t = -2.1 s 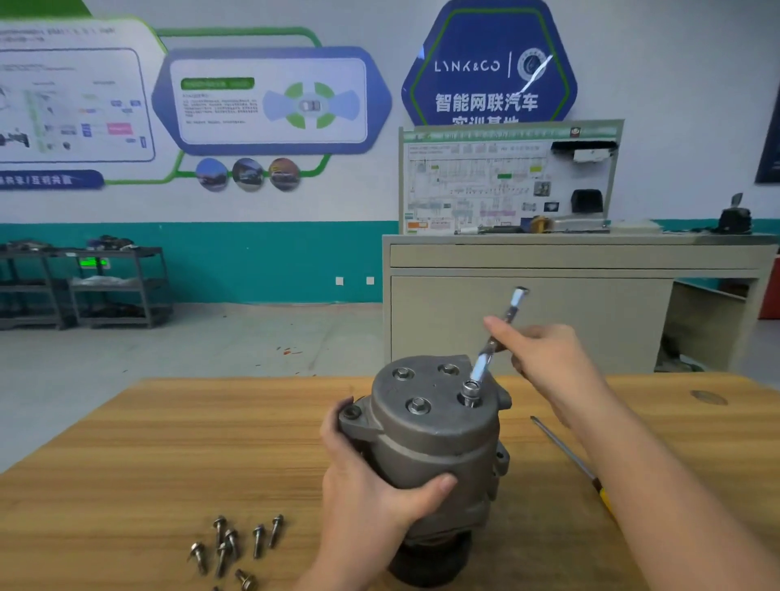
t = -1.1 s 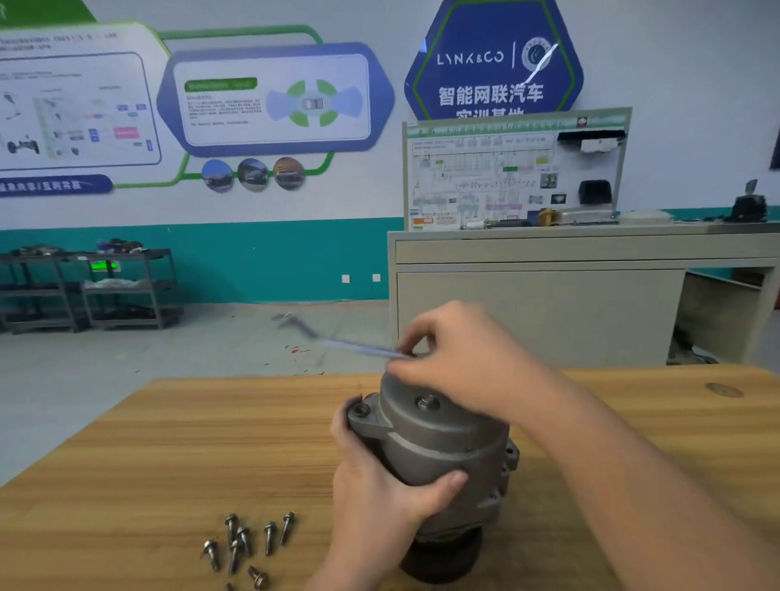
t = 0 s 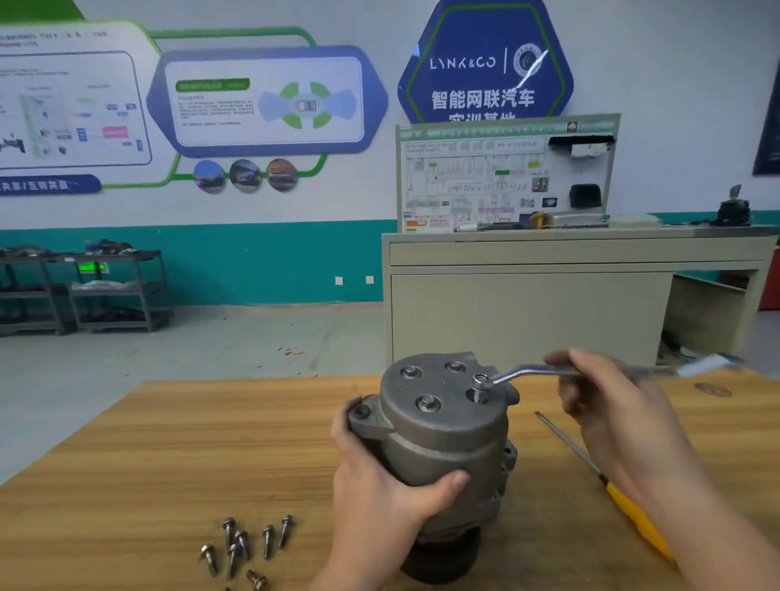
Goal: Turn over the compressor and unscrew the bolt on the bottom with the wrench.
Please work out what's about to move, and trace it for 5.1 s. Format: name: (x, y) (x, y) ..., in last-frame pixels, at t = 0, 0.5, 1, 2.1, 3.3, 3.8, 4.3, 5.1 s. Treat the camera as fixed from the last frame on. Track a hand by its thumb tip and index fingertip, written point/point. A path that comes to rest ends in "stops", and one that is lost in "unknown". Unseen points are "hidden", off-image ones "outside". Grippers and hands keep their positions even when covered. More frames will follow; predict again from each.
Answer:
grey metal compressor: (441, 456) (440, 468) (453, 462) (434, 469) (457, 461) (449, 444) (440, 455) (440, 456)
silver offset ring wrench: (603, 370) (374, 433) (642, 401) (575, 456) (567, 360) (382, 308) (610, 410) (592, 493)
steel bolt: (479, 391) (484, 385) (489, 380) (224, 531) (220, 547) stops
steel bolt: (428, 402) (428, 402) (428, 402) (428, 402) (470, 390) (465, 399) stops
left hand: (475, 489)/(365, 389) (474, 485)/(356, 382) (486, 377)/(482, 351) (238, 512)/(224, 524) (507, 467)/(429, 377) (486, 463)/(389, 370) (493, 498)/(383, 389) (497, 490)/(379, 392)
right hand: (564, 344)/(534, 366) (387, 410)/(412, 415) (538, 372)/(560, 380) (476, 387)/(496, 421) (565, 361)/(555, 355) (400, 324)/(386, 310) (603, 386)/(588, 394) (480, 435)/(475, 428)

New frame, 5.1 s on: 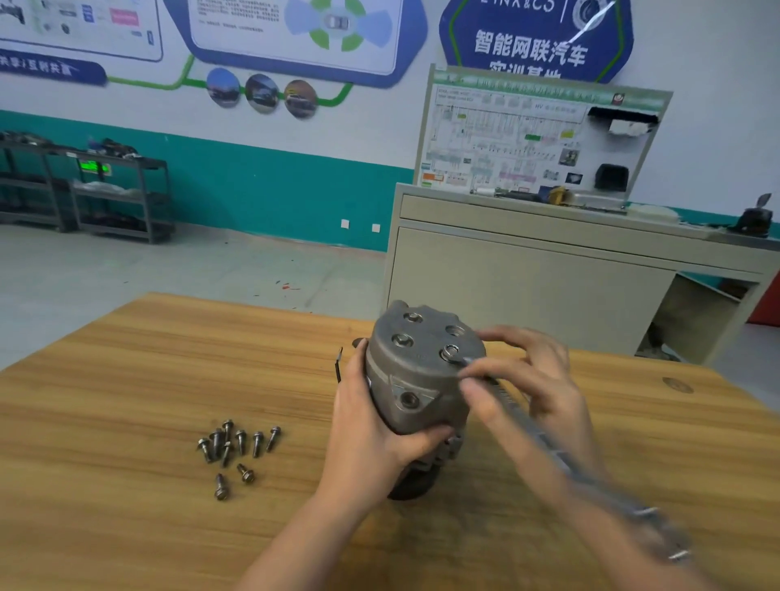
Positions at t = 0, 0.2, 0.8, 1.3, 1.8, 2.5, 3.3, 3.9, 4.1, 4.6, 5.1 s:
silver offset ring wrench: (542, 442) (556, 345) (547, 438) (346, 312) (488, 311) (514, 315) (476, 302) (555, 341) (471, 301) (580, 363) (362, 306)
left hand: (464, 431)/(374, 334) (462, 429)/(377, 330) (454, 426)/(374, 336) (453, 432)/(392, 342) (458, 443)/(394, 336) (461, 431)/(385, 335) (459, 430)/(378, 331) (457, 433)/(375, 332) (461, 431)/(380, 329) (459, 432)/(376, 330) (464, 425)/(389, 326)
right hand: (459, 383)/(456, 377) (507, 318)/(492, 329) (475, 391)/(465, 382) (369, 320)/(367, 320) (485, 290)/(480, 323) (516, 304)/(507, 327) (470, 281)/(471, 314) (540, 321)/(519, 336) (456, 285)/(457, 315) (524, 318)/(502, 337) (393, 322)/(404, 320)

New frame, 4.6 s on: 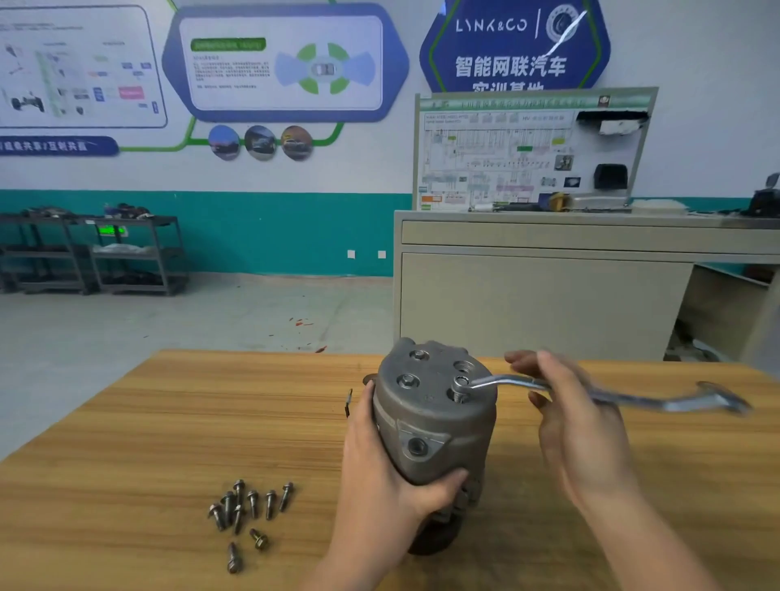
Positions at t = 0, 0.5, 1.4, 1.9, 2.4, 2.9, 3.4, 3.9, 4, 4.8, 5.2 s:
silver offset ring wrench: (591, 395) (356, 356) (557, 465) (420, 317) (615, 426) (573, 365) (552, 298) (551, 393) (547, 398) (566, 441) (543, 391)
steel bolt: (459, 389) hidden hidden (462, 383) (472, 383) (474, 375) (445, 303) (248, 461) (252, 463) (254, 470) (254, 470)
left hand: (474, 480)/(376, 375) (479, 471)/(390, 369) (477, 469)/(386, 373) (476, 469)/(380, 366) (474, 481)/(384, 367) (477, 380)/(477, 359) (436, 305)/(447, 307) (255, 448)/(244, 454) (255, 451)/(245, 458) (380, 354)/(413, 356) (466, 435)/(410, 364)
right hand: (525, 351)/(505, 372) (389, 369)/(401, 365) (451, 373)/(466, 401) (408, 330)/(423, 338) (537, 351)/(526, 382) (517, 348)/(526, 360) (548, 281)/(556, 294) (512, 348)/(512, 382) (506, 352)/(506, 390) (524, 371)/(516, 433) (496, 336)/(495, 380)

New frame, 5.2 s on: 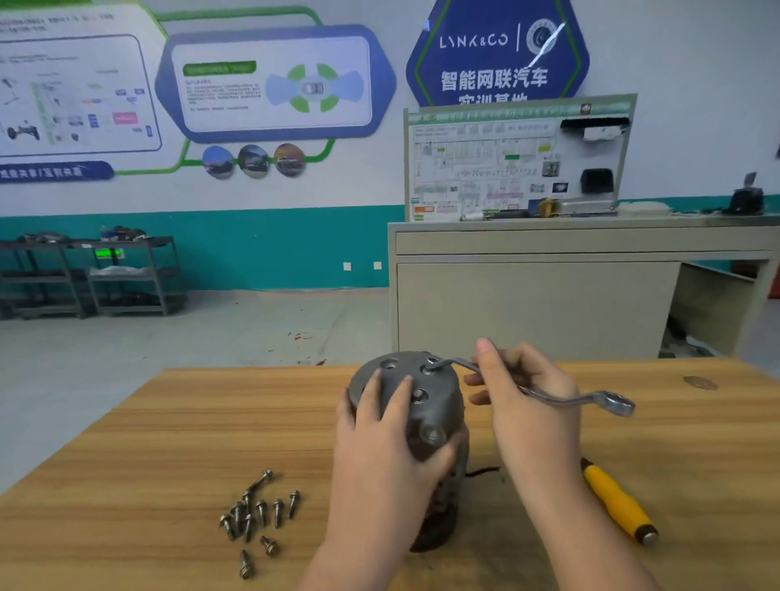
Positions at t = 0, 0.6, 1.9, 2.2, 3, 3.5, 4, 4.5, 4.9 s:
silver offset ring wrench: (526, 389) (499, 411) (343, 349) (543, 454) (353, 387) (489, 338) (376, 417) (463, 340) (439, 435)
steel bolt: (431, 366) (431, 369) hidden (447, 377) (451, 380) (453, 380) (457, 385) stops
left hand: (460, 434)/(406, 371) (457, 443)/(416, 395) (438, 441)/(390, 367) (452, 472)/(395, 380) (446, 466)/(410, 407) (450, 458)/(398, 375) (452, 463)/(417, 407) (449, 464)/(397, 370) (448, 457)/(403, 374)
right hand: (482, 341)/(483, 381) (490, 348)/(459, 386) (332, 344)/(340, 350) (493, 393)/(493, 454) (351, 380)/(374, 391) (476, 326)/(478, 338) (354, 407)/(390, 411) (450, 334)/(460, 343) (413, 415)/(436, 420)

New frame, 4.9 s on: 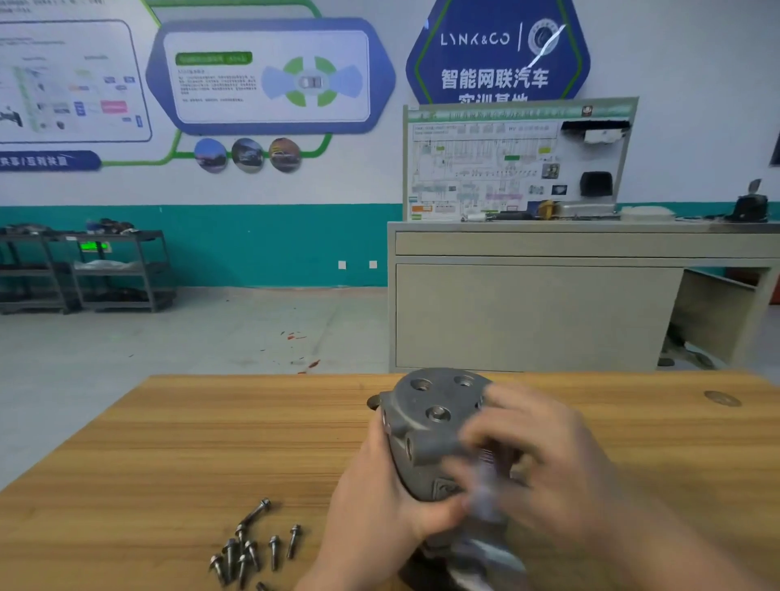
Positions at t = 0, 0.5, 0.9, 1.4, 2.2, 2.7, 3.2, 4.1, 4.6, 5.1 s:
grey metal compressor: (436, 469) (447, 476) (446, 473) (450, 468) (454, 470) (454, 470) (443, 475) (440, 478) (454, 475) (450, 478)
silver offset ring wrench: (485, 487) (456, 351) (616, 497) (437, 345) (443, 349) (638, 415) (383, 404) (500, 476) (437, 342) (604, 386)
steel bolt: (489, 412) (490, 411) (513, 432) (489, 405) (495, 411) (512, 435) hidden hidden (494, 409) (495, 424)
left hand: (488, 505)/(427, 399) (487, 519)/(421, 409) (488, 519)/(422, 411) (483, 500)/(425, 403) (492, 506)/(428, 404) (493, 510)/(426, 411) (492, 499)/(426, 426) (501, 511)/(428, 423) (498, 512)/(424, 415) (490, 521)/(423, 419)
right hand: (453, 461)/(480, 467) (431, 342)/(446, 360) (510, 455)/(516, 464) (428, 343)/(434, 354) (433, 343)/(452, 360) (550, 385)/(529, 399) (406, 406)/(423, 399) (443, 441)/(471, 443) (430, 347)/(439, 355) (551, 360)/(533, 385)

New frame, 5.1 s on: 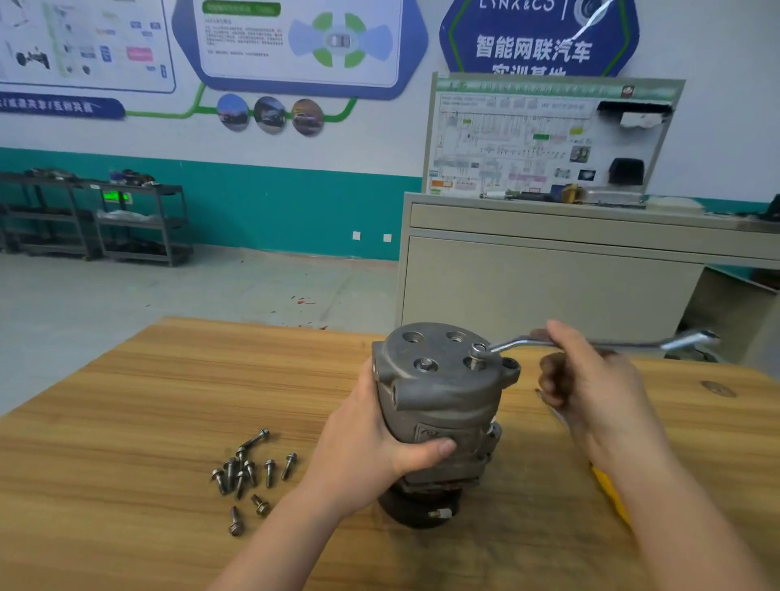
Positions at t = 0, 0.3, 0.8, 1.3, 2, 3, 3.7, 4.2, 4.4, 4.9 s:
silver offset ring wrench: (591, 345) (436, 295) (628, 421) (647, 364) (529, 427) (578, 439) (579, 393) (523, 421) (531, 419) (576, 341)
steel bolt: (477, 357) (478, 352) (490, 355) (499, 317) (228, 440) (167, 488) (167, 488) (167, 488) (167, 488) hidden
left hand: (464, 451)/(413, 360) (469, 447)/(416, 357) (428, 391)/(368, 284) (487, 327)/(498, 319) (236, 433)/(235, 430) (490, 435)/(425, 345) (487, 415)/(444, 372) (482, 413)/(436, 366) (484, 415)/(440, 368) (416, 341)/(408, 304)
right hand: (543, 318)/(523, 341) (425, 297)/(435, 306) (530, 348)/(508, 358) (571, 318)/(586, 331) (460, 348)/(472, 391) (504, 357)/(521, 397) (511, 333)/(520, 365) (494, 344)/(491, 375) (483, 347)/(500, 393) (518, 324)/(528, 339)

